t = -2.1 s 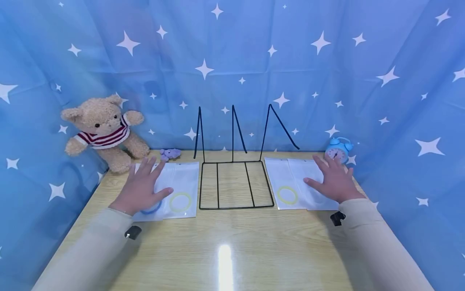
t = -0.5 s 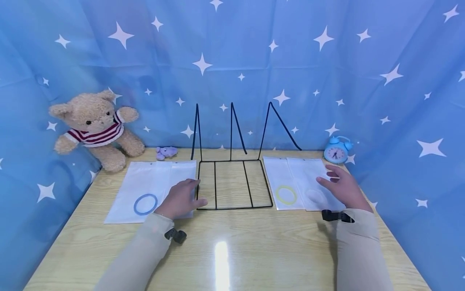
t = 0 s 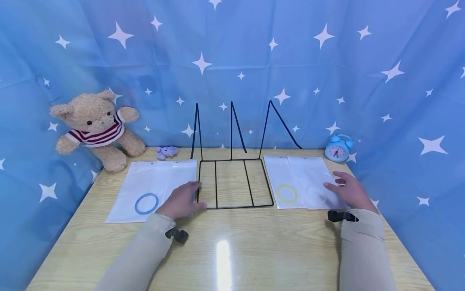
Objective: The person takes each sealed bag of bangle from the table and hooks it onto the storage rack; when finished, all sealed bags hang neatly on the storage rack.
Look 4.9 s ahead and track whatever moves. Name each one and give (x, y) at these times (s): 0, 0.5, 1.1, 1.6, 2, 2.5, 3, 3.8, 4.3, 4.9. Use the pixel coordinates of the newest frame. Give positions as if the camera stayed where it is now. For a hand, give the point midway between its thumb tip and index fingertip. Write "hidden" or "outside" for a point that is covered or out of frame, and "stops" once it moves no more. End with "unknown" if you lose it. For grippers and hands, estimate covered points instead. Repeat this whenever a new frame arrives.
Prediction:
sealed bag with white bangle: (312, 182) (312, 182) (318, 181) (319, 181) (317, 170) (314, 161) (319, 165) (310, 172) (305, 165) (292, 157)
right hand: (335, 178) (341, 186) (345, 191) (342, 189) (341, 179) (337, 171) (339, 176) (332, 178) (329, 174) (318, 170)

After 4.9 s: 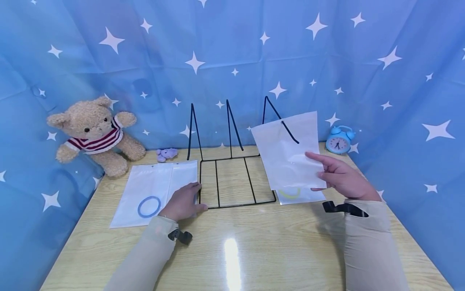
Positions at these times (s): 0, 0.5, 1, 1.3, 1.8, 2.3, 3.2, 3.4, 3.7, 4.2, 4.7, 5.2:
sealed bag with white bangle: (290, 152) (286, 148) (280, 138) (278, 135) (276, 132) (276, 132) (265, 125) stops
sealed bag with yellow bangle: (296, 195) (296, 195) (296, 195) (296, 195) (296, 195) (296, 195) (296, 195) (296, 195) (296, 195) (296, 195) (291, 175) (284, 174)
right hand: (318, 163) (315, 164) (308, 159) (305, 158) (303, 158) (301, 157) (315, 167) (316, 173) (315, 179) (315, 183) (314, 186) (315, 180)

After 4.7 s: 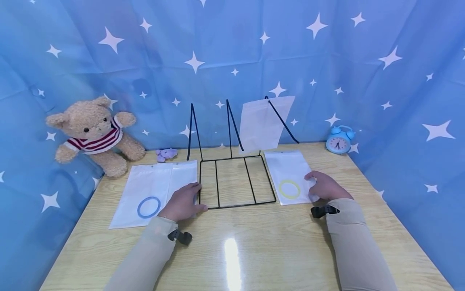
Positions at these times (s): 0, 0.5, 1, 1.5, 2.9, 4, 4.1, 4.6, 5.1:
sealed bag with yellow bangle: (292, 176) (289, 175) (290, 163) (301, 153) (320, 138) (276, 164) (273, 166) (267, 171) (263, 168)
right hand: (314, 186) (315, 180) (316, 171) (324, 163) (337, 154) (307, 170) (305, 172) (304, 176) (300, 175)

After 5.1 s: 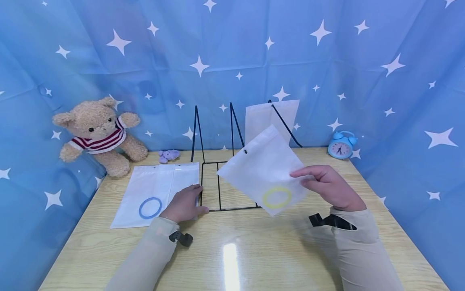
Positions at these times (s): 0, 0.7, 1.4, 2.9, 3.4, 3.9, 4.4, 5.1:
sealed bag with yellow bangle: (267, 171) (263, 166) (260, 163) (250, 135) (234, 133) stops
left hand: (211, 198) (211, 198) (211, 198) (211, 198) (211, 198) (211, 198) (209, 193) (144, 185)
right hand: (302, 179) (294, 174) (291, 173) (285, 164) (289, 161) (280, 188) (279, 193) (278, 193)

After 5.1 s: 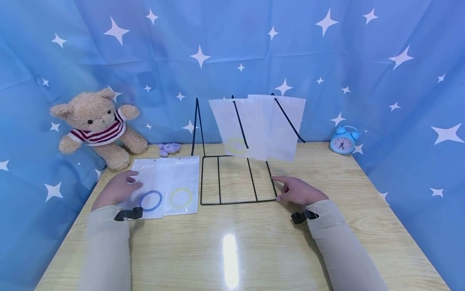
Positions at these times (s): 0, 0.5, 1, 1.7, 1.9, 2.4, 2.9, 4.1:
sealed bag with blue bangle: (146, 188) (146, 188) (146, 188) (146, 185) (147, 181) (155, 168) (163, 167) (173, 172)
left hand: (144, 179) (133, 190) (131, 190) (132, 183) (132, 178) (139, 166) (142, 165) (153, 169)

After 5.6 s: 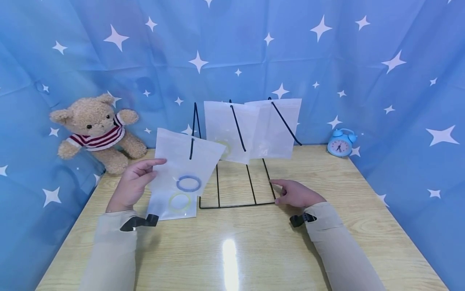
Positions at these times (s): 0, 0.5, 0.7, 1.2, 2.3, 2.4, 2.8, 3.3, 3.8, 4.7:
sealed bag with blue bangle: (185, 162) (193, 164) (194, 165) (191, 165) (189, 144) (190, 143) (189, 141) (194, 136) stops
sealed bag with yellow bangle: (174, 200) (174, 200) (174, 200) (174, 200) (174, 200) (174, 200) (174, 200) (174, 200) (174, 200) (177, 189)
left hand: (167, 167) (174, 174) (181, 181) (183, 186) (178, 168) (178, 168) (182, 169) (178, 170) (161, 182) (159, 185)

